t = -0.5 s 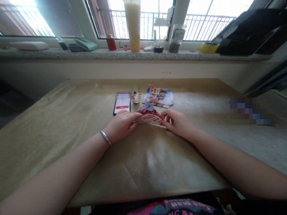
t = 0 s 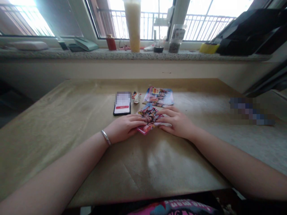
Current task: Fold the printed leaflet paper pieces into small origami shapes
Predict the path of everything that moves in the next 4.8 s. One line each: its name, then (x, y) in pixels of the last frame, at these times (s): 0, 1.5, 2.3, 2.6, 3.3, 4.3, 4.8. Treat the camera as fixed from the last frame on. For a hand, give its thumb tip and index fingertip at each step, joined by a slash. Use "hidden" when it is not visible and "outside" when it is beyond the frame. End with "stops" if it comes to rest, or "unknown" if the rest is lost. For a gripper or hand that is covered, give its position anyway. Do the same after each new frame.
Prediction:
left hand: (140, 128)/(148, 125) (143, 133)/(151, 126) (143, 134)/(147, 132) (144, 140)/(146, 132) (140, 125)/(138, 128) (137, 120)/(134, 123) (141, 129)/(145, 126)
right hand: (160, 127)/(156, 123) (160, 129)/(156, 132) (157, 129)/(154, 131) (155, 127)/(153, 128) (156, 127)/(155, 127) (155, 126)/(150, 125) (160, 125)/(155, 124)

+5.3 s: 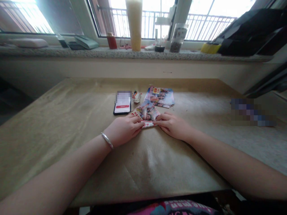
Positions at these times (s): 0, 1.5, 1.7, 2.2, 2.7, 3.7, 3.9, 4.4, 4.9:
left hand: (142, 128)/(145, 126) (144, 129)/(146, 125) (143, 129)/(146, 125) (147, 130)/(151, 124) (148, 135)/(151, 124) (150, 136)/(155, 124) stops
right hand: (159, 125)/(151, 125) (159, 124)/(156, 124) (159, 124)/(156, 124) (160, 124)/(157, 124) (161, 123)/(160, 125) (161, 125)/(155, 126) (162, 126)/(156, 127) (164, 124)/(158, 126) (165, 124)/(161, 126)

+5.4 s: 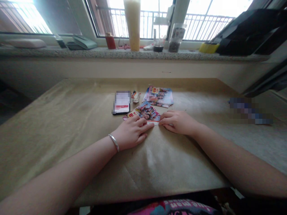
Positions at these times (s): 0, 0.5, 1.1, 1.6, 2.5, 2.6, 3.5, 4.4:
left hand: (148, 135)/(155, 125) (148, 135)/(154, 125) (148, 135)/(154, 125) (148, 135)/(154, 125) (148, 134)/(155, 125) (148, 134)/(155, 125) (143, 131)/(149, 129) (135, 133)/(139, 134)
right hand: (164, 124)/(160, 126) (169, 123)/(165, 125) (172, 122)/(168, 125) (173, 120)/(169, 123) (161, 125)/(154, 127) stops

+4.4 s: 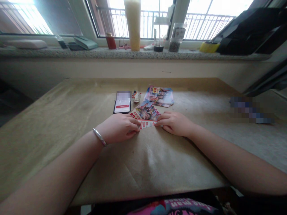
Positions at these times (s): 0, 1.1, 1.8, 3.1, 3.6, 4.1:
folded printed leaflet piece: (146, 115) (146, 116) (146, 116) (149, 116) (157, 120) (154, 122)
left hand: (136, 132)/(140, 134) (134, 132)/(141, 130) (133, 128)/(139, 133) (140, 129)/(145, 126) (140, 126)/(149, 128) (138, 124)/(144, 123)
right hand: (162, 125)/(155, 127) (159, 127)/(154, 128) (168, 124)/(157, 127) (166, 116)/(164, 114) (165, 116)/(161, 106) (164, 116)/(162, 114)

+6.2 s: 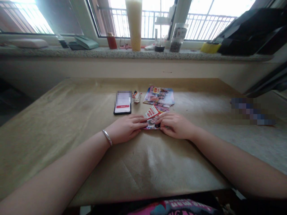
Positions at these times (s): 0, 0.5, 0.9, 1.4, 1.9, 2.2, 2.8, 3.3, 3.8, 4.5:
folded printed leaflet piece: (155, 118) (158, 118) (158, 118) (160, 118) stops
left hand: (141, 129)/(150, 125) (141, 132)/(151, 126) (143, 128)/(143, 128) (141, 129)/(151, 123) (143, 131)/(150, 128) (142, 130)/(150, 125) (143, 132)/(152, 127) (142, 132)/(154, 127) (143, 131)/(150, 129) (144, 131)/(151, 128)
right hand: (162, 129)/(160, 131) (166, 123)/(170, 127) (164, 117)/(168, 120) (164, 118)/(170, 121) (166, 118)/(169, 120) (166, 118)/(170, 120) (158, 121)/(157, 120) (155, 123)/(157, 123) stops

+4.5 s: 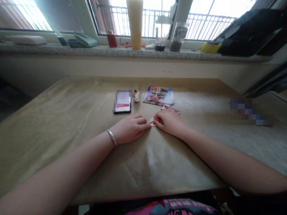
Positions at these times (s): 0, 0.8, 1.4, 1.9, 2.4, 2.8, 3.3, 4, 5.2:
left hand: (145, 130)/(152, 127) (142, 129)/(150, 127) (141, 128)/(150, 128) (141, 129)/(151, 127) (141, 128)/(148, 128) (139, 128)/(146, 129) (137, 126)/(145, 130) (141, 128)/(149, 129) (138, 128)/(145, 130)
right hand: (155, 122)/(156, 122) (155, 122)/(156, 122) (156, 122)/(157, 122) (153, 123)/(158, 124) (153, 123)/(158, 123) (153, 123)/(158, 123) (154, 123)/(158, 123) (154, 123)/(154, 123) (153, 128)/(146, 127)

